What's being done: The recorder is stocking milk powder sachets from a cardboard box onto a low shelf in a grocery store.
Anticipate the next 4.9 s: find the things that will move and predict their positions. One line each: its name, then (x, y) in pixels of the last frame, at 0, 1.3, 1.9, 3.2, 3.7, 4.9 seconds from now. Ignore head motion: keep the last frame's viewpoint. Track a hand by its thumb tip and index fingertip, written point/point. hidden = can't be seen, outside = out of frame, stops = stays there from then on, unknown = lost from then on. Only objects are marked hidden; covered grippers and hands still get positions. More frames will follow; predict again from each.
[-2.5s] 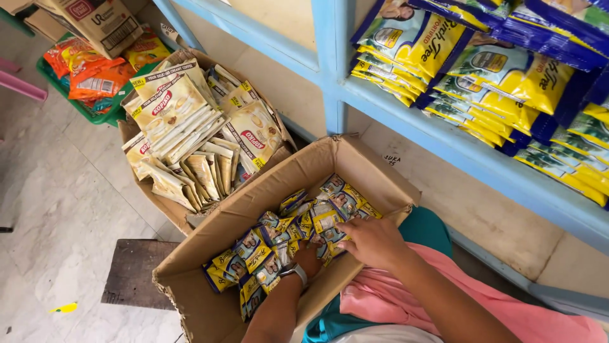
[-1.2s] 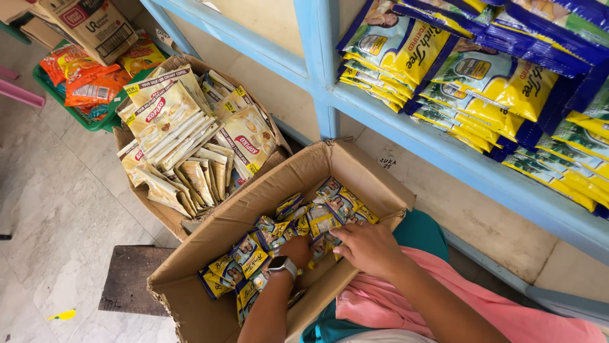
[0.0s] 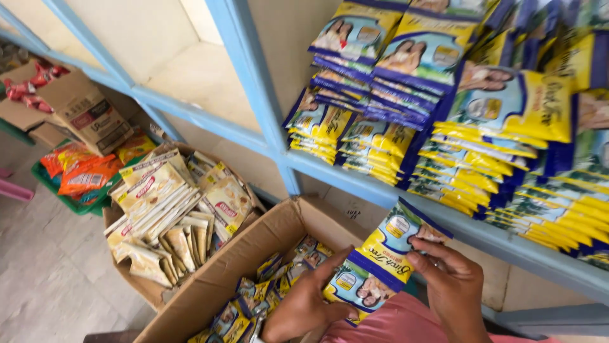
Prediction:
Birch Tree twin sachet strip: (384, 260) (349, 259) (419, 71) (442, 33) (412, 90) (412, 90)
left hand: (350, 315)/(353, 251) (314, 255)/(320, 222) (386, 163)/(386, 124) (443, 106)/(426, 48) (401, 157)/(393, 103) (309, 278)/(310, 279)
right hand: (415, 260)/(417, 245) (371, 283)/(362, 262) (459, 46)/(451, 4) (414, 0)/outside (426, 76)/outside (311, 294)/(312, 274)

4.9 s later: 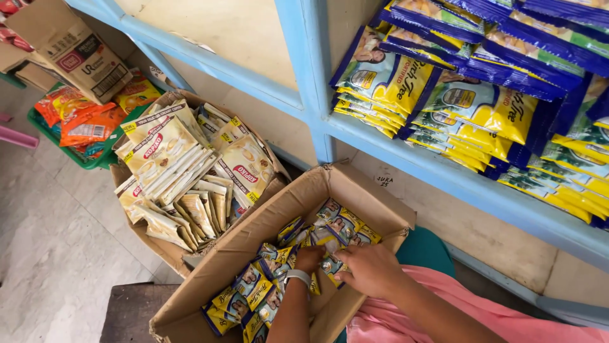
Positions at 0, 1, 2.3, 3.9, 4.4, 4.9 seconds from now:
Birch Tree twin sachet strip: hidden hidden (381, 251) (405, 226) (390, 66) outside
left hand: (326, 248)/(326, 247) (294, 261)/(294, 251) (373, 267)/(361, 252) unknown
right hand: (337, 278)/(337, 254) (339, 281)/(339, 251) (420, 250)/(428, 237) (551, 249)/(599, 237) outside outside

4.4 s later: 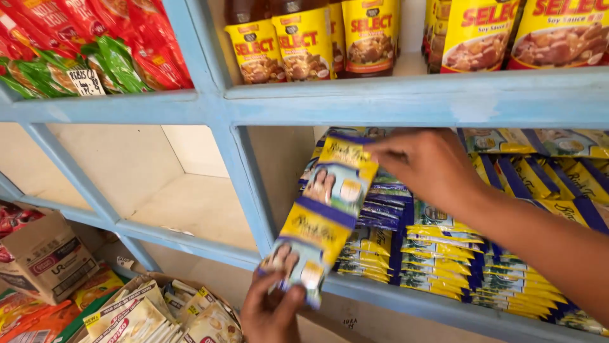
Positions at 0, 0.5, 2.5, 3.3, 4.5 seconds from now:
Birch Tree twin sachet strip: (321, 214) (331, 166) (351, 153) stops
left hand: (300, 294)/(283, 277) (329, 203)/(315, 183) outside outside outside
right hand: (376, 161)/(367, 151) (324, 158)/(330, 140) outside outside unknown

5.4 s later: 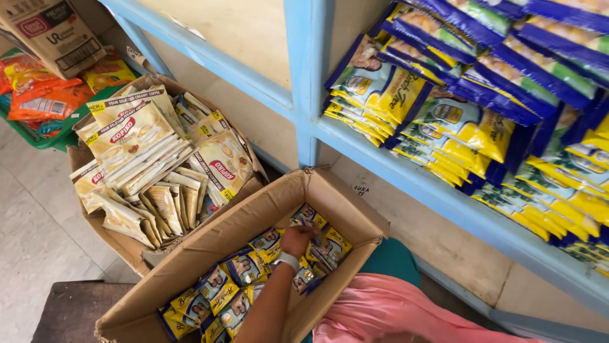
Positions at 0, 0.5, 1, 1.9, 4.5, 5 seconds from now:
Birch Tree milk sachet: (324, 248) (357, 258) (372, 165) (382, 88) (402, 53) (402, 53)
left hand: (319, 234)/(315, 230) (329, 268)/(328, 254) (365, 210)/(375, 192) (370, 119)/(391, 89) (433, 146)/(418, 85) (369, 203)/(361, 160)

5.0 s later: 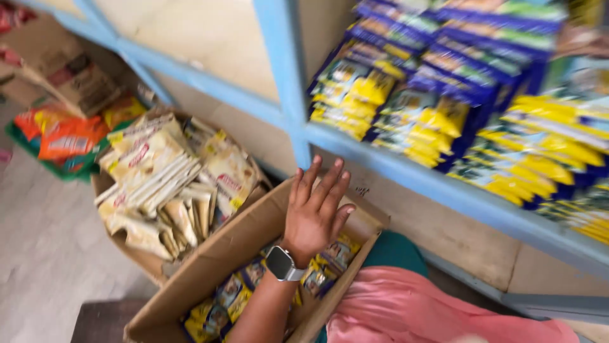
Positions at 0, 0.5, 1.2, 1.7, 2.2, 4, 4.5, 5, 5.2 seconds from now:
Birch Tree twin sachet strip: hidden hidden (361, 259) (401, 182) (470, 46) outside stops
left hand: (349, 203)/(336, 166) (285, 274)/(285, 266) unknown

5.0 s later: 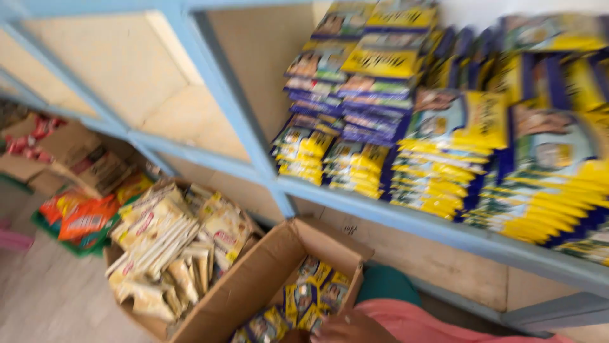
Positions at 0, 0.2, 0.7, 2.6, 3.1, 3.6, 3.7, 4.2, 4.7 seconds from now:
Birch Tree twin sachet strip: hidden hidden hidden (377, 291) (390, 268) (468, 135) (484, 112) (482, 88) (487, 76)
left hand: (318, 341)/(320, 335) (310, 340)/(313, 336) outside/(294, 333) (360, 282)/(348, 264) unknown

